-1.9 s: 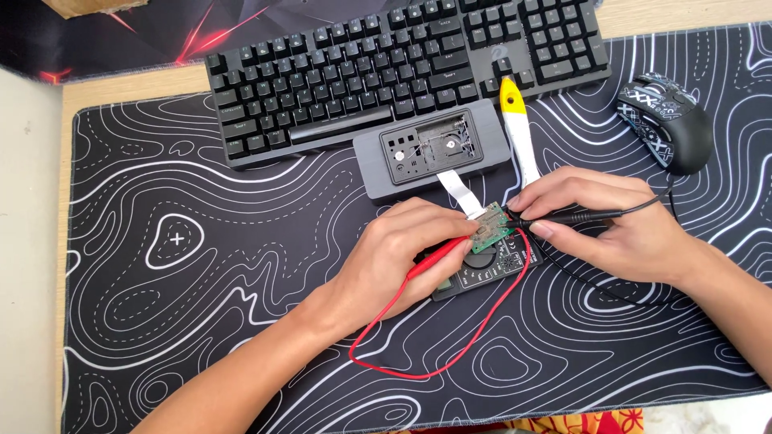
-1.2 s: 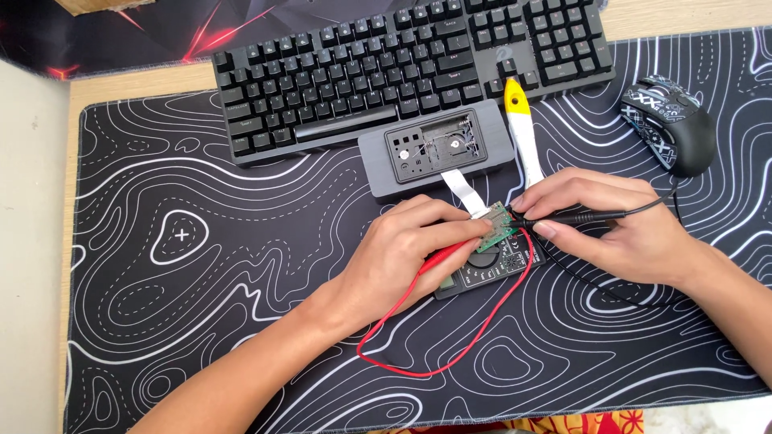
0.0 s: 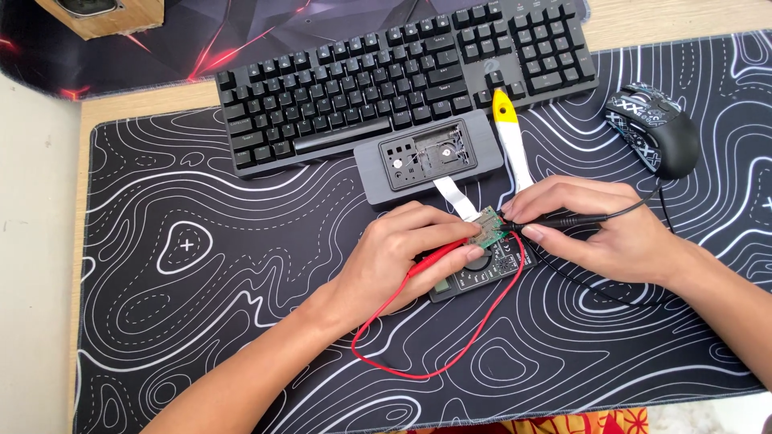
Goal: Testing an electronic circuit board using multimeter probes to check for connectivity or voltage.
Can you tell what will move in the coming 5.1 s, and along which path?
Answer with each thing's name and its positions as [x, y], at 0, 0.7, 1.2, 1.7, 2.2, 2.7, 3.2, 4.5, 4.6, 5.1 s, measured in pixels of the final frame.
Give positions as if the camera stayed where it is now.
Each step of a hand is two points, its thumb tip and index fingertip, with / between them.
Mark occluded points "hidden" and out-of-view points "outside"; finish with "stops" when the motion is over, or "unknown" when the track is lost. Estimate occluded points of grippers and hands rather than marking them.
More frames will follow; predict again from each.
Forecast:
red multimeter probe: [435, 257] [436, 256] [428, 254] [426, 259] [427, 266] [435, 266] [438, 268] stops
black multimeter probe: [557, 222] [556, 221] [556, 222] [562, 224] [561, 227] [563, 227] [554, 221] [620, 166] [578, 207] [574, 215]
left hand: [475, 252]/[479, 231] [469, 243]/[477, 229] [461, 249]/[470, 232] [458, 254]/[464, 236] [463, 256]/[466, 242] [471, 256]/[473, 240] stops
right hand: [528, 235]/[517, 224] [528, 234]/[517, 223] [528, 236]/[518, 224] [529, 233]/[523, 224] [528, 236]/[523, 225] [527, 237]/[522, 225] [520, 230]/[513, 222] [581, 165]/[584, 160] [543, 223]/[538, 203] [535, 230]/[529, 208]

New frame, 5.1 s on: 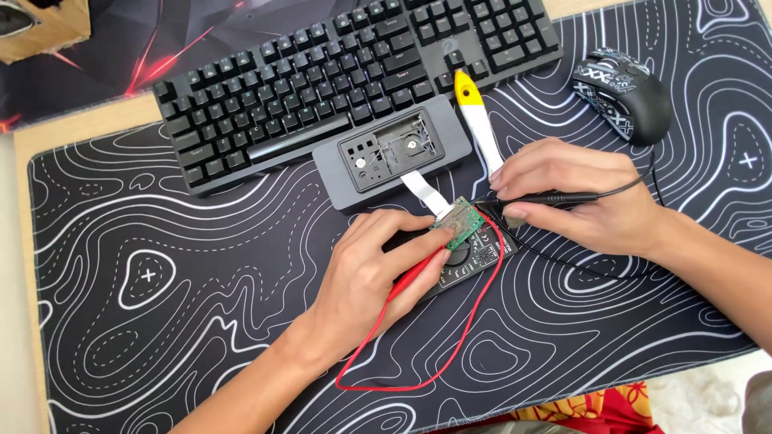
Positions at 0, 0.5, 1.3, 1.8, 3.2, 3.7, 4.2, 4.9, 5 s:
black multimeter probe: [545, 199] [532, 208] [531, 204] [529, 203] [530, 199] [530, 205] [527, 208] stops
right hand: [507, 218]/[499, 196] [503, 227]/[489, 212] [499, 223]/[490, 210] [496, 221]/[487, 209] [496, 215]/[490, 201] [500, 219]/[488, 201] [499, 220]/[485, 205] stops

